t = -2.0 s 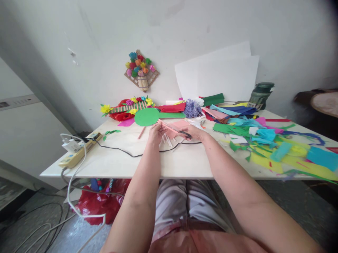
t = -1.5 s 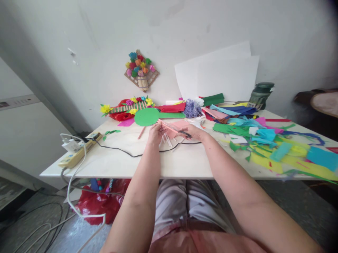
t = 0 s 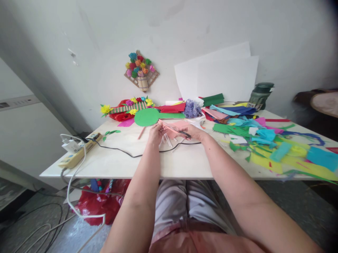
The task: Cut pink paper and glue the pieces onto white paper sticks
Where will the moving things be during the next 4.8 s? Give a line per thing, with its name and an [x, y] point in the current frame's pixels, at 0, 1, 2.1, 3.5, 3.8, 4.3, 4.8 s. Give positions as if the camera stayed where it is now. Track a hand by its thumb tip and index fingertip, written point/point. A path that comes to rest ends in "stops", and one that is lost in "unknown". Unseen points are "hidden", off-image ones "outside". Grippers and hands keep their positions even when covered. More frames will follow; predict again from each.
left hand: [163, 123]/[162, 125] [162, 123]/[161, 124] [162, 123]/[163, 125] [167, 127]/[168, 127] stops

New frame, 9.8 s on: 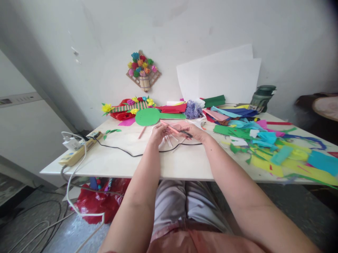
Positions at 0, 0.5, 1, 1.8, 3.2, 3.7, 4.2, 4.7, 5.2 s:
left hand: [167, 126]/[167, 127] [164, 124]/[164, 126] [163, 123]/[163, 126] stops

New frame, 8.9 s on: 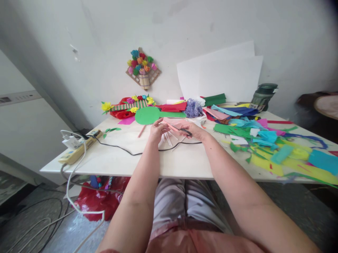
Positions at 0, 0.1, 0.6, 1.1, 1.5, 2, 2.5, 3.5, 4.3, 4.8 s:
left hand: [167, 125]/[164, 119] [167, 125]/[164, 119] [167, 126]/[165, 120] [168, 126]/[165, 120] [167, 126]/[165, 120] [167, 126]/[165, 121] [168, 126]/[165, 121] [169, 126]/[167, 123] stops

